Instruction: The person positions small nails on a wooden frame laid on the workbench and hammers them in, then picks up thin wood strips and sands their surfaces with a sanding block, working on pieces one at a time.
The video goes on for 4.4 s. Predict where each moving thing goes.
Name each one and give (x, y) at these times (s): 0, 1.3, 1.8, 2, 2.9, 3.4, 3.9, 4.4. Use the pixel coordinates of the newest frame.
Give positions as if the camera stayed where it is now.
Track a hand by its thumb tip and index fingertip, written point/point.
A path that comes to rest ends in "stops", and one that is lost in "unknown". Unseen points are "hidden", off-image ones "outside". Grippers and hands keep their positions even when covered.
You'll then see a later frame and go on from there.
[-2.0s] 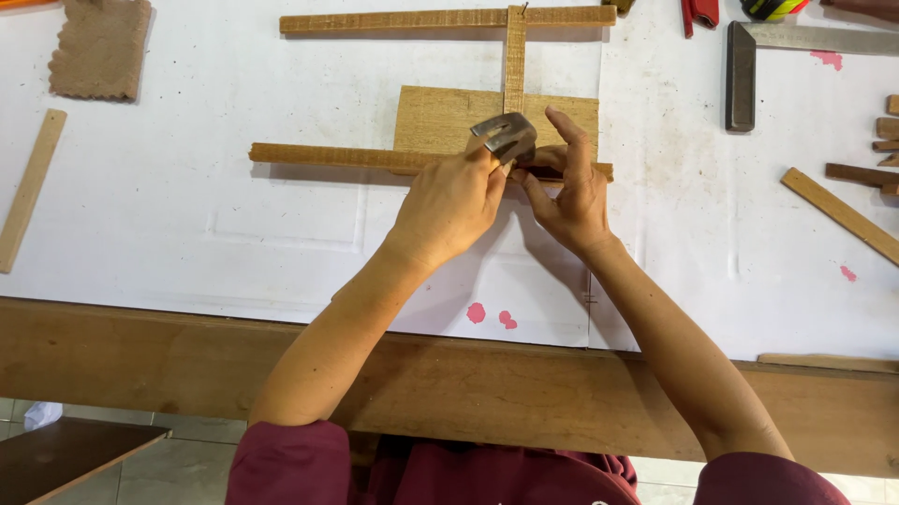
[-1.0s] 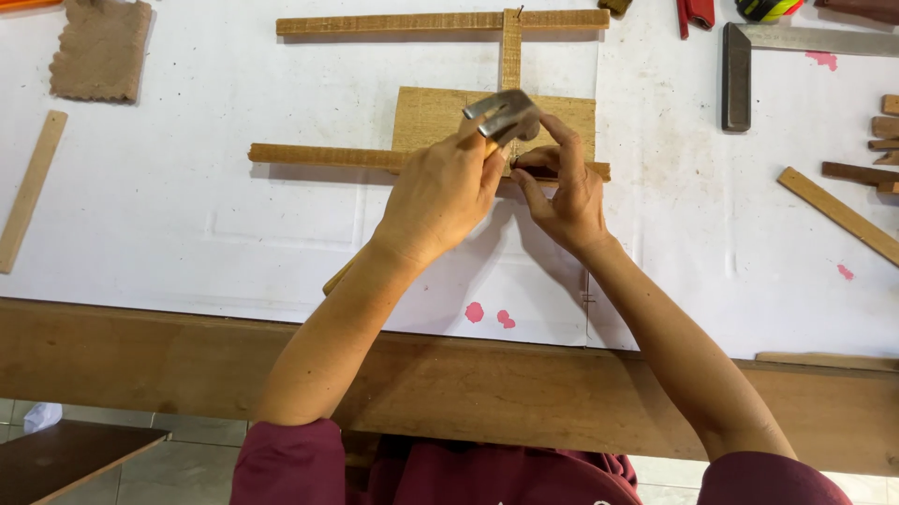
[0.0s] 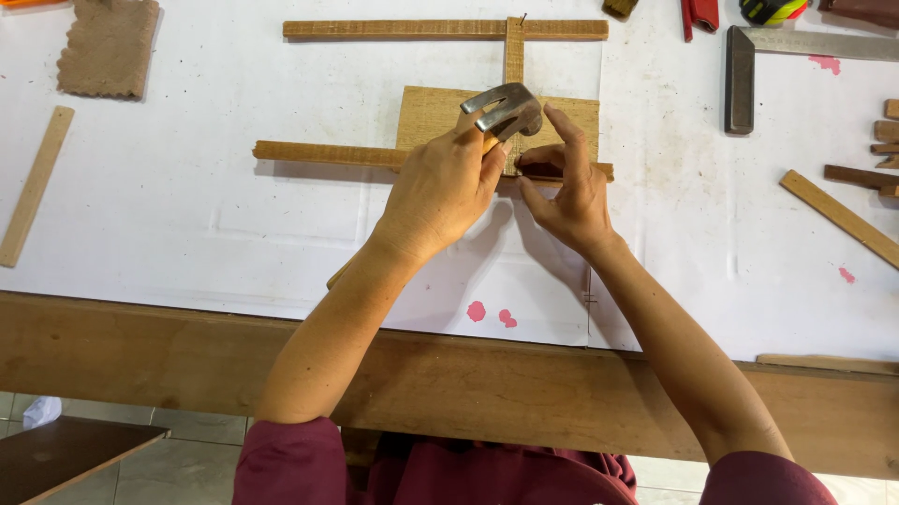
claw hammer with wooden handle: (490, 129) (496, 149) (476, 134) (477, 133) (500, 141) (507, 129) stops
left hand: (503, 149)/(481, 135) (502, 172)/(488, 164) (474, 183)/(464, 145) (469, 180)/(461, 150) (507, 164)/(487, 155) (518, 149)/(497, 138) (510, 151)/(489, 139) (504, 155)/(483, 143)
right hand: (522, 179)/(551, 107) (525, 176)/(545, 118) (527, 177)/(551, 107) (528, 174)/(546, 109) (526, 161)/(532, 154) (527, 163)/(530, 160) stops

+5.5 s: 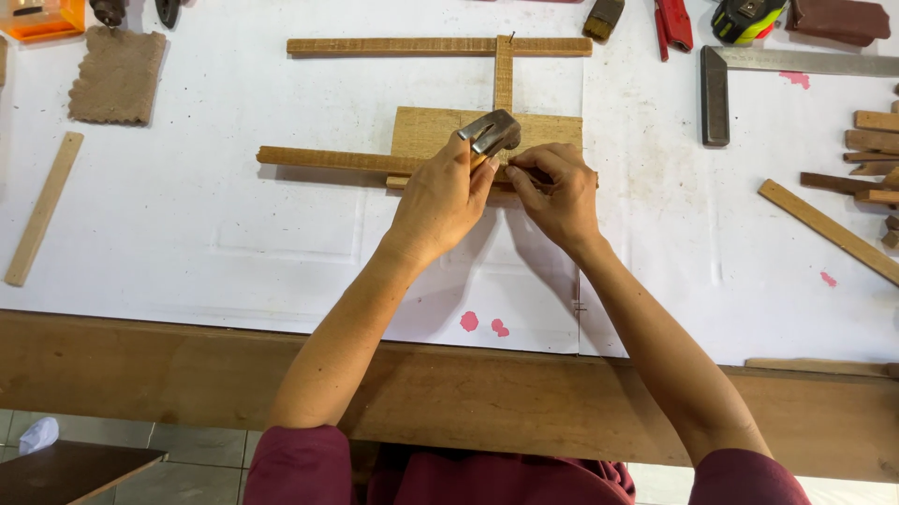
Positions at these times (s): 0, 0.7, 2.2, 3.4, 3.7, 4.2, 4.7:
claw hammer with wooden handle: (480, 146) (440, 171) (160, 91) stops
long wooden frame rail: (413, 167) (413, 167) (413, 167) (413, 167) (413, 167) (431, 168) (430, 179)
left hand: (494, 163)/(472, 153) (443, 189)/(431, 165) (185, 29)/(171, 20) (362, 144)/(364, 105) (416, 200)/(418, 160) (430, 200)/(459, 173) (427, 200)/(459, 182)
right hand: (512, 170)/(517, 163) (474, 177)/(463, 124) (218, 42)/(170, 1) (378, 172)/(359, 134) (433, 226)/(420, 194) (496, 199)/(487, 164) (498, 201)/(488, 166)

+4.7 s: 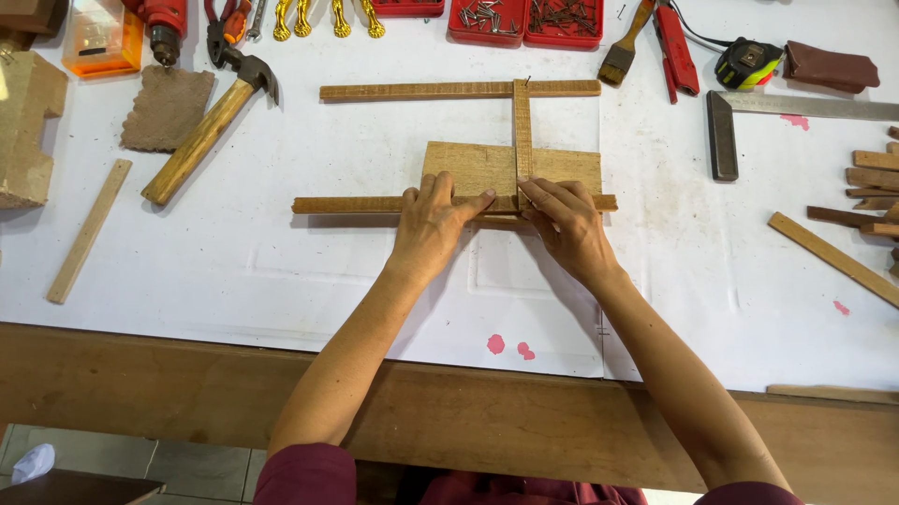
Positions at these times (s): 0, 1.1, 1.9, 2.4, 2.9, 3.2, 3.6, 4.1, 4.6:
long wooden frame rail: (457, 203) (582, 202) stops
left hand: (459, 216)/(490, 199) (594, 203)/(614, 166) (859, 252)/outside outside outside outside outside outside outside
right hand: (528, 215)/(521, 180) (603, 213)/(622, 169) (872, 268)/outside outside outside outside outside outside outside

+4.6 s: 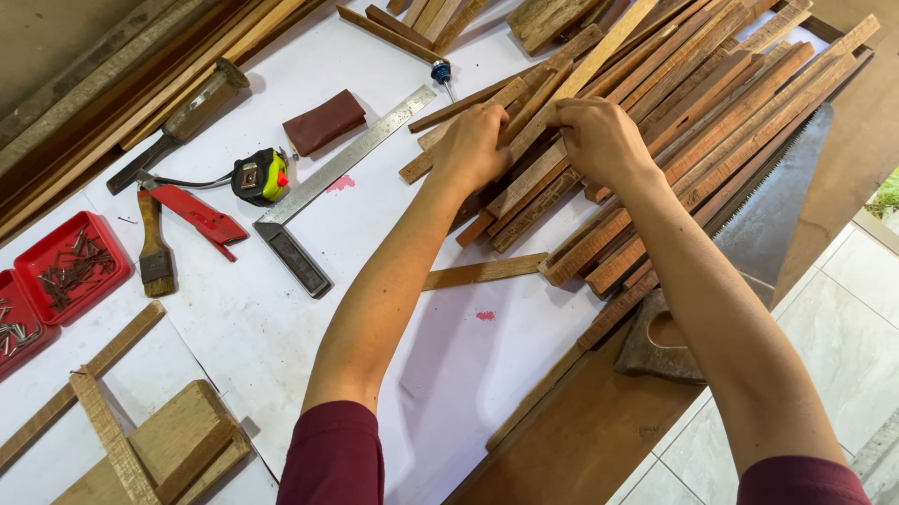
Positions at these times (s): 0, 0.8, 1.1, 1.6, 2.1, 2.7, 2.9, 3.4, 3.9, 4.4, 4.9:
short thin wood strip: hidden hidden hidden hidden (470, 121) (444, 137) (418, 158) (367, 226) (363, 211) (344, 90) (317, 64)
short wide wood slat: (531, 107) (517, 111) (526, 103) (533, 102) (549, 95) stops
left hand: (505, 157)/(502, 123) (484, 139)/(481, 131) (498, 122)/(496, 117) (481, 160)/(484, 130) (449, 146)/(453, 120) (428, 159)/(431, 136) (404, 161)/(403, 148) (348, 225)/(351, 219) (324, 202)/(317, 182) (322, 127)/(291, 84) (335, 114)/(332, 100)
right hand: (569, 127)/(552, 124) (579, 112)/(562, 127) (548, 114)/(542, 84) (540, 121)/(518, 112) (496, 118)/(483, 105) (458, 133)/(454, 121) (438, 154)/(418, 143) (381, 237)/(352, 216) (395, 220)/(394, 201) (362, 115)/(382, 112) (341, 91)/(354, 85)

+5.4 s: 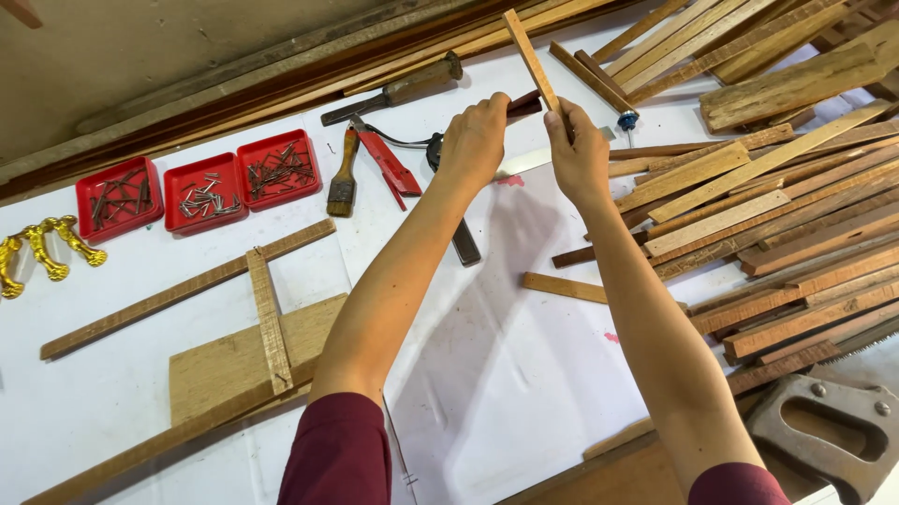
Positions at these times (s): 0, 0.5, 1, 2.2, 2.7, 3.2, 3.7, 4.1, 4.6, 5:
short thin wood strip: (535, 67) (458, 181) (344, 296) (190, 407) (149, 442) (78, 487) outside outside outside outside
folded maroon sandpaper: (520, 107) (433, 225) (349, 325) (177, 416) (97, 457) (7, 500) outside outside outside outside
left hand: (492, 126)/(499, 113) (415, 218)/(404, 188) (383, 329)/(324, 291) (239, 423)/(186, 401) (176, 452)/(112, 441) (86, 489)/(41, 484) outside/(20, 504) outside outside outside
right hand: (548, 115)/(554, 105) (482, 222)/(492, 200) (402, 321)/(400, 298) (236, 417)/(237, 394) (169, 462)/(167, 434) (108, 492)/(101, 468) (73, 498)/(67, 484) outside/(26, 501) outside outside

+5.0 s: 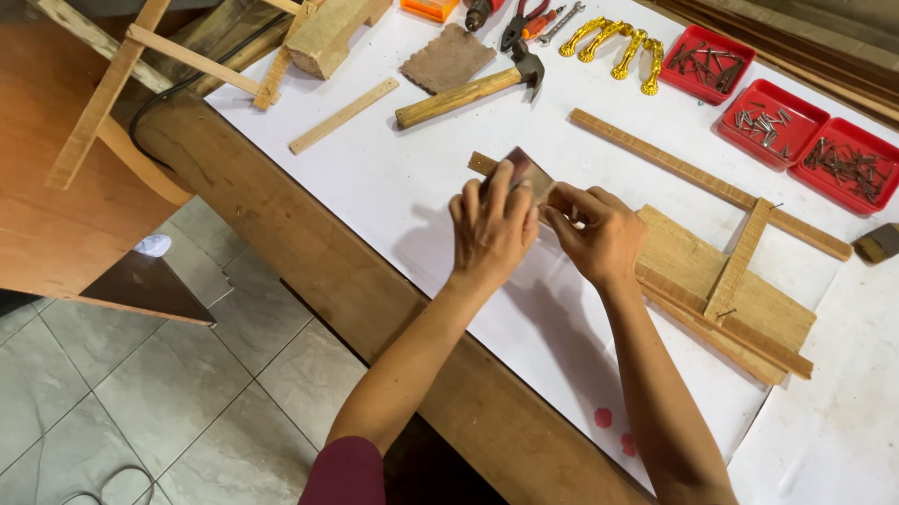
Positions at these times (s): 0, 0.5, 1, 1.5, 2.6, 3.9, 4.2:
short thin wood strip: (517, 182) (498, 178) (521, 194) (507, 181) (592, 226) (712, 258) (684, 260)
folded maroon sandpaper: (521, 175) (510, 173) (485, 166) (531, 182) (557, 190) (690, 266) (716, 278)
left hand: (531, 210)/(525, 192) (524, 206)/(516, 186) (503, 198)/(492, 174) (543, 217)/(535, 195) (567, 223)/(564, 199) (643, 246)/(646, 237) (656, 262)/(657, 248)
right hand: (547, 208)/(556, 191) (540, 206)/(546, 188) (540, 206)/(550, 188) (547, 209)/(567, 197) (604, 249)/(646, 196) (679, 282)/(691, 242) (717, 305)/(725, 254)

